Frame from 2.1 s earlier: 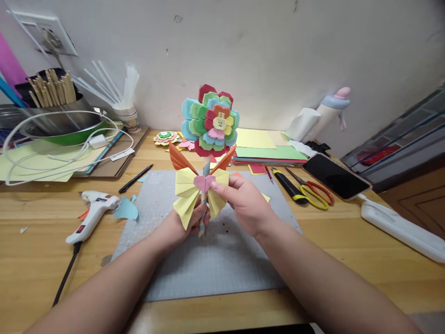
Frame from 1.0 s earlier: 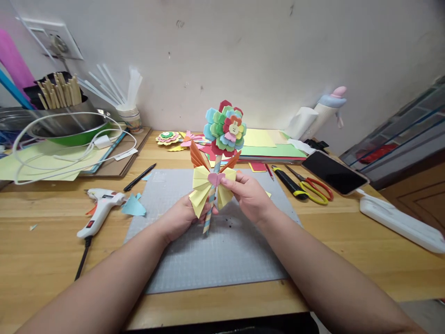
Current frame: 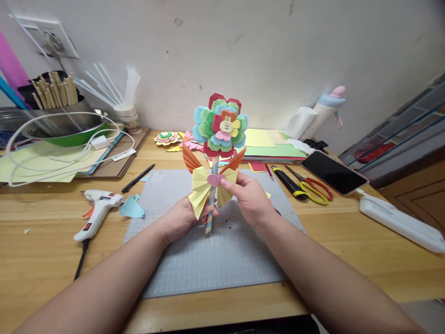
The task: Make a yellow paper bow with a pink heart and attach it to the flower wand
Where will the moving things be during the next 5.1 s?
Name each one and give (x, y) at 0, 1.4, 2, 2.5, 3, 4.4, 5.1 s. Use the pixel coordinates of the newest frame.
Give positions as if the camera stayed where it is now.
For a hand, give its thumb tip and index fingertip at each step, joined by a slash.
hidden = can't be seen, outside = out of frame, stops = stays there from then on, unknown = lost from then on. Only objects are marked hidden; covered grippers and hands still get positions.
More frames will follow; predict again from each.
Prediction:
paper flower wand with yellow bow and pink heart: (216, 163) (201, 153) (204, 148) (176, 160) stops
left hand: (214, 207)/(214, 206) (206, 196)/(203, 195) (195, 194)/(194, 190) (177, 183)/(174, 171) (174, 182)/(174, 173) (173, 186)/(179, 172) (172, 186)/(176, 174)
right hand: (221, 180)/(218, 180) (221, 187)/(220, 188) (197, 204)/(196, 211) (186, 216)/(186, 222) stops

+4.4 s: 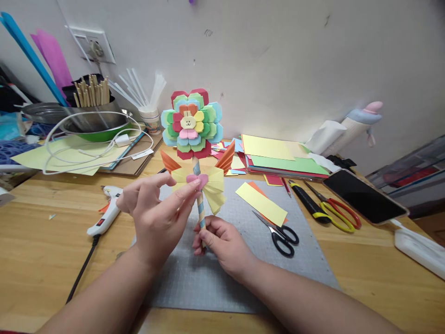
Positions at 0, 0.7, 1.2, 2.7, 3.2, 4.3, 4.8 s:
paper flower wand with yellow bow and pink heart: (196, 166) (196, 166) (199, 164) (208, 171) (214, 175) (194, 173) (193, 173)
left hand: (191, 193)/(200, 181) (190, 192)/(196, 182) (188, 188)/(143, 153) (208, 214)/(183, 191) (208, 216)/(190, 190) (201, 193)/(184, 178) (201, 192)/(186, 177)
right hand: (199, 229)/(197, 234) (199, 228)/(197, 235) (202, 226)/(198, 228) (198, 236)/(192, 234) (198, 236)/(192, 231) (192, 243)/(187, 245) (193, 243)/(187, 247)

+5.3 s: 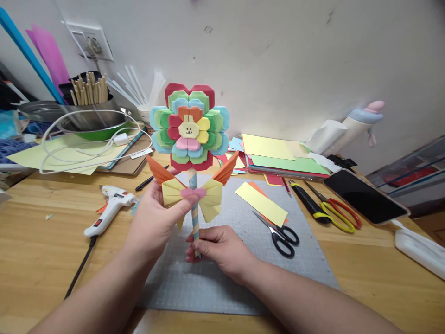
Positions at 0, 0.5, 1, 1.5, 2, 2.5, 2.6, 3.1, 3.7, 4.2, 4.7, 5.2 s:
paper flower wand with yellow bow and pink heart: (192, 173) (191, 173) (192, 173) (191, 173) (209, 168) (212, 165) (213, 164) (210, 165) (210, 165) (191, 175) (188, 178) (187, 178)
left hand: (200, 193)/(185, 177) (201, 193)/(183, 167) (200, 193)/(187, 177) (199, 192)/(185, 176) (163, 176)/(169, 169) (195, 187)/(197, 186) (201, 192)/(205, 194) (210, 203)/(210, 199) (210, 203)/(209, 200) (196, 195)/(203, 188) (198, 190)/(200, 186) (195, 187)/(197, 181)
right hand: (192, 244)/(186, 248) (192, 244)/(187, 249) (192, 244)/(187, 248) (192, 241)/(188, 245) (218, 206)/(210, 221) (220, 211)/(226, 230) (222, 212)/(226, 232) (221, 215)/(225, 240) (223, 218)/(226, 241) (216, 225)/(216, 255) (210, 227)/(212, 251) (210, 225)/(209, 249)

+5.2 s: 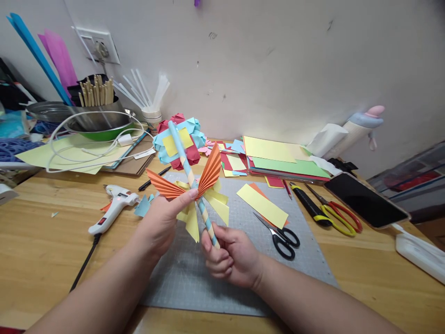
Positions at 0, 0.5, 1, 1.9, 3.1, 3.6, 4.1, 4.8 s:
paper flower wand with yellow bow and pink heart: (191, 178) (188, 176) (188, 176) (192, 174) (191, 175) (193, 171) (197, 165) (220, 151)
left hand: (199, 188)/(200, 181) (199, 190)/(201, 182) (198, 192)/(199, 183) (197, 188)/(200, 181) (200, 194)/(201, 183) (196, 190)/(200, 183) (189, 180)/(191, 174) (201, 171)/(203, 169)
right hand: (213, 225)/(211, 248) (212, 230)/(210, 254) (214, 228)/(210, 254) (217, 224)/(216, 249) (218, 225)/(215, 255) (219, 222)/(213, 247) (214, 218)/(213, 223) (225, 205)/(215, 206)

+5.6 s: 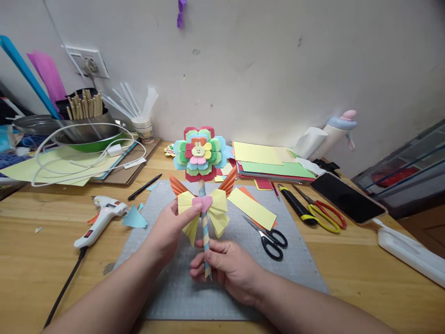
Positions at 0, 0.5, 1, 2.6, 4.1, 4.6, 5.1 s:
paper flower wand with yellow bow and pink heart: (202, 187) (201, 192) (200, 192) (212, 182) (216, 178) (218, 180) (206, 182)
right hand: (204, 252)/(196, 249) (200, 257)/(192, 254) (200, 257)/(193, 255) (209, 241)/(201, 239) (213, 235)/(205, 233) (215, 233)/(207, 232) (209, 243)/(201, 242)

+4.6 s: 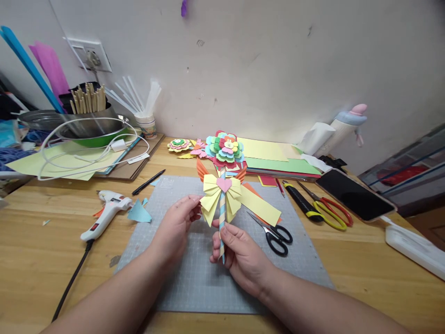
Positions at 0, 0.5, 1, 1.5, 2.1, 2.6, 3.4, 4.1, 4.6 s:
paper flower wand with yellow bow and pink heart: (223, 174) (211, 177) (211, 177) (212, 176) (225, 172) (220, 168) (196, 183) stops
left hand: (200, 198)/(207, 202) (211, 200)/(214, 205) (210, 201)/(212, 204) (207, 198)/(211, 202) (197, 197)/(205, 201) (205, 195)/(206, 189) (201, 195)/(205, 199) (206, 196)/(212, 202) (179, 181)/(194, 179)
right hand: (221, 227)/(212, 226) (215, 237)/(206, 236) (213, 237)/(205, 237) (215, 237)/(205, 236) (225, 221)/(219, 231) (219, 223)/(211, 220) (205, 245)/(196, 242) (208, 246)/(198, 241) (215, 239)/(202, 238)

